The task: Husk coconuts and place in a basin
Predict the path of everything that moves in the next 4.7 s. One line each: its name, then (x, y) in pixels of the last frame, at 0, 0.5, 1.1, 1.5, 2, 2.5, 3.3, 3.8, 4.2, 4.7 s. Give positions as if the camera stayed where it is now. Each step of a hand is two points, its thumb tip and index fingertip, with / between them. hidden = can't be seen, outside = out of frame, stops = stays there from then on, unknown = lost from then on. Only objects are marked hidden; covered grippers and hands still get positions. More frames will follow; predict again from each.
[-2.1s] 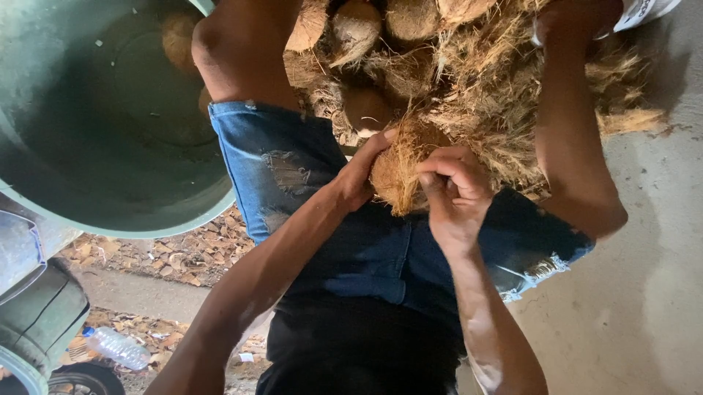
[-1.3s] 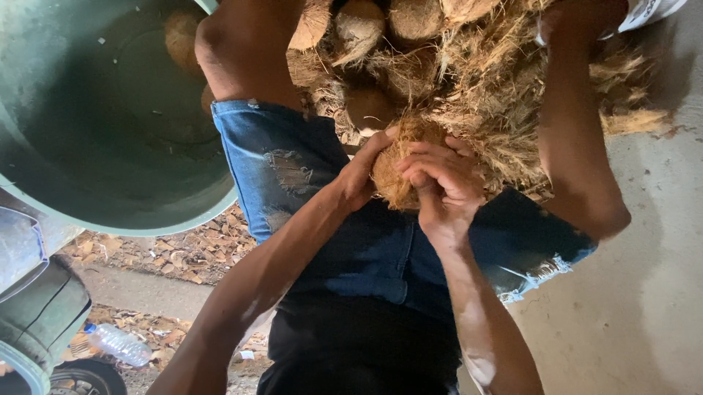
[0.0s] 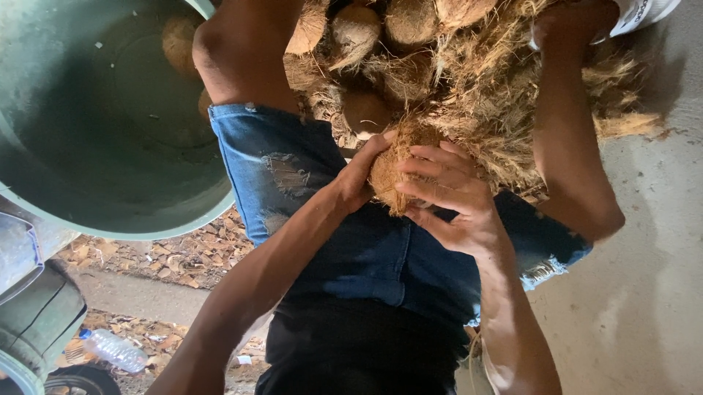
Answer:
brown coconut: (404, 166) (407, 165) (407, 163) (410, 164) (412, 165) (411, 172) (414, 179) stops
left hand: (394, 134)/(413, 142) (395, 127)/(417, 135) (391, 128)/(413, 143) (393, 131)/(414, 145) (398, 130)/(413, 138) (399, 141)/(413, 138) (412, 148)/(411, 136) (404, 144)/(418, 139) (403, 136)/(419, 139) (405, 142)/(425, 146)
right hand: (401, 209)/(398, 187) (398, 193)/(402, 183) (409, 170)/(399, 168) (408, 179)/(400, 170) (431, 167)/(412, 165) (401, 187)/(392, 175) (461, 170)/(434, 180) (431, 178)/(410, 170) (424, 199)/(415, 157) (405, 191)/(404, 171)

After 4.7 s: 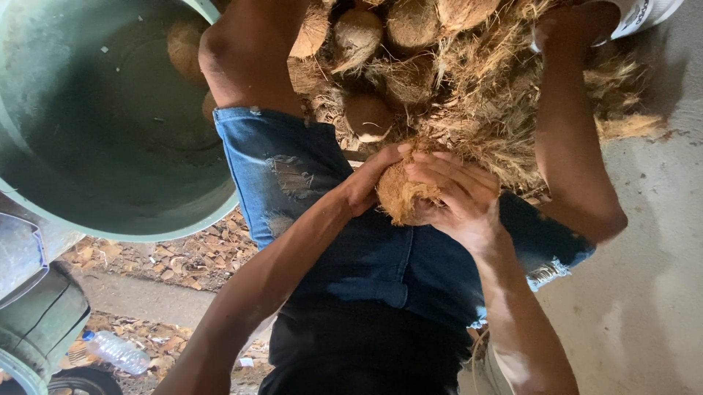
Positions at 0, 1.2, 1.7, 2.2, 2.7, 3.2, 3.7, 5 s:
left hand: (407, 144)/(426, 148) (408, 159)/(421, 146) (404, 143)/(412, 136) (416, 158)/(406, 134) (413, 152)/(419, 135) (420, 153)/(407, 132) (419, 165)/(412, 132) (415, 170)/(423, 136)
right hand: (407, 193)/(406, 173) (416, 156)/(413, 160) (422, 177)/(414, 170) (464, 154)/(439, 170) (436, 184)/(412, 189) (494, 148)/(462, 182) (528, 129)/(503, 160) (492, 169)/(477, 129)

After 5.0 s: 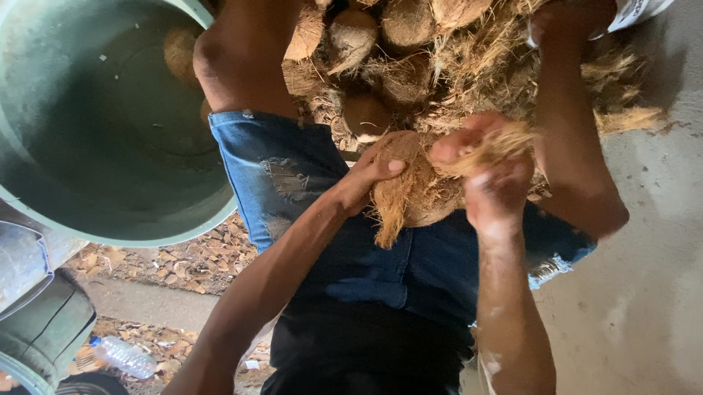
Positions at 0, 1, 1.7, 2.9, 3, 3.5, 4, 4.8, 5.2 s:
brown coconut: (417, 179) (414, 166) (410, 166) (409, 165) (411, 166) (413, 166) stops
long strip of coconut husk: (487, 151) (510, 149) (509, 138) (487, 100) (493, 95) (484, 73) (466, 131) (538, 95) (541, 88)
left hand: (410, 168)/(418, 134) (421, 150)/(408, 117) (410, 154)/(397, 114) (401, 133)/(411, 122) (408, 137)/(417, 117) (406, 154)/(403, 117) (404, 149)/(407, 119) (411, 168)/(411, 124) (411, 162)/(417, 124)
right hand: (485, 165)/(469, 126) (452, 155)/(453, 138) (457, 139)/(436, 152) (429, 120)/(432, 140) (445, 127)/(449, 154) (480, 111)/(468, 120) (419, 147)/(410, 119) (496, 103)/(469, 117) (492, 111)/(459, 98)

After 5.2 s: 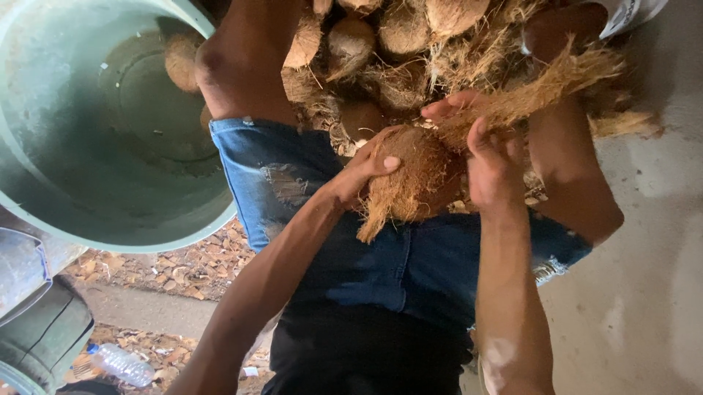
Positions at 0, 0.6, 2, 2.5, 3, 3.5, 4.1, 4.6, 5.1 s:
brown coconut: (413, 173) (413, 176) (404, 166) (413, 168) (398, 143) (395, 144) (390, 115) (394, 116) (394, 132)
long strip of coconut husk: (533, 93) (558, 102) (563, 157) (646, 151) (629, 90) (531, 38) (515, 33) hidden hidden
left hand: (408, 165)/(414, 129) (406, 179)/(413, 130) (368, 142)/(388, 145) (388, 156)/(405, 123) (338, 102)/(401, 107) (358, 95)/(393, 100) (355, 84)/(389, 87) (360, 85)/(387, 90) (364, 101)/(387, 103)
right hand: (486, 115)/(453, 104) (537, 101)/(507, 125) (556, 117)/(518, 144) (653, 106)/(609, 124) (606, 53)/(576, 90) (503, 55)/(524, 75) (508, 47)/(531, 48) (453, 42)/(495, 39) (444, 42)/(468, 29)

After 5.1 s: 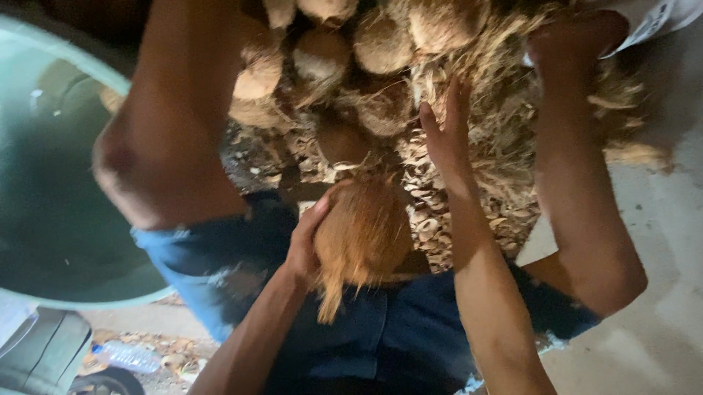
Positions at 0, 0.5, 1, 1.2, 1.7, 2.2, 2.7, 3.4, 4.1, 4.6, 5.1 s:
brown coconut: (362, 232) (370, 249) (421, 255) (390, 282) (363, 266) (366, 271) (363, 273) (363, 257) (367, 263) (369, 260) (359, 258)
short tuft of coconut husk: hidden hidden hidden hidden (389, 243) (394, 326) (395, 305) (403, 312) (408, 319) (446, 285) (487, 293)
left hand: (326, 203)/(357, 185) (314, 221)/(365, 200) (359, 325)/(348, 262) (359, 371)/(356, 233) (320, 227)/(366, 216) (334, 236)/(374, 227) (323, 237)/(372, 218) (340, 230)/(367, 211) (335, 232)/(369, 208) (340, 231)/(369, 209) (322, 224)/(357, 202)
right hand: (426, 98)/(457, 74) (381, 352)/(423, 223) (441, 315)/(477, 244) (412, 300)/(437, 236) (399, 364)/(423, 291) (376, 328)/(372, 297) (367, 302)/(370, 288) (383, 307)/(374, 292) (365, 324)/(381, 295) (415, 283)/(401, 282) (456, 293)/(447, 269)

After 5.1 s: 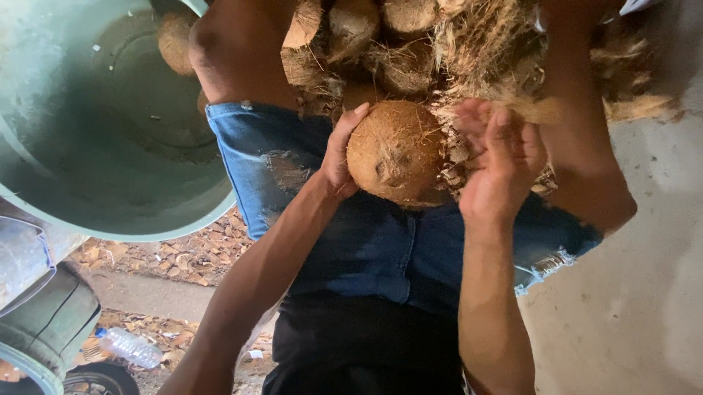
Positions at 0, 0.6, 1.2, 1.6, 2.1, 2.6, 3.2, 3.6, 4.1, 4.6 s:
brown coconut: (395, 151) (390, 148) (393, 151) (393, 143) (393, 135) (394, 132) (389, 128) (395, 137) (413, 166) (398, 145)
short tuft of coconut husk: (529, 111) (519, 99) (506, 70) (503, 35) (491, 17) (494, 25) hidden hidden hidden hidden
left hand: (366, 102)/(394, 103) (358, 98)/(387, 103) (363, 97)/(392, 108) (363, 92)/(396, 103) (360, 89)/(389, 97) (364, 83)/(392, 93) (353, 85)/(389, 91) (343, 80)/(396, 90) (379, 128)/(410, 132) (362, 111)/(394, 114)
right hand: (501, 111)/(489, 106) (487, 109)/(483, 115) (498, 81)/(492, 83) (491, 46)/(506, 43) (487, 39)/(494, 32) (482, 47)/(495, 50) (478, 115)/(446, 81) (390, 197)/(450, 108) (404, 228)/(456, 134) (404, 183)/(420, 140)

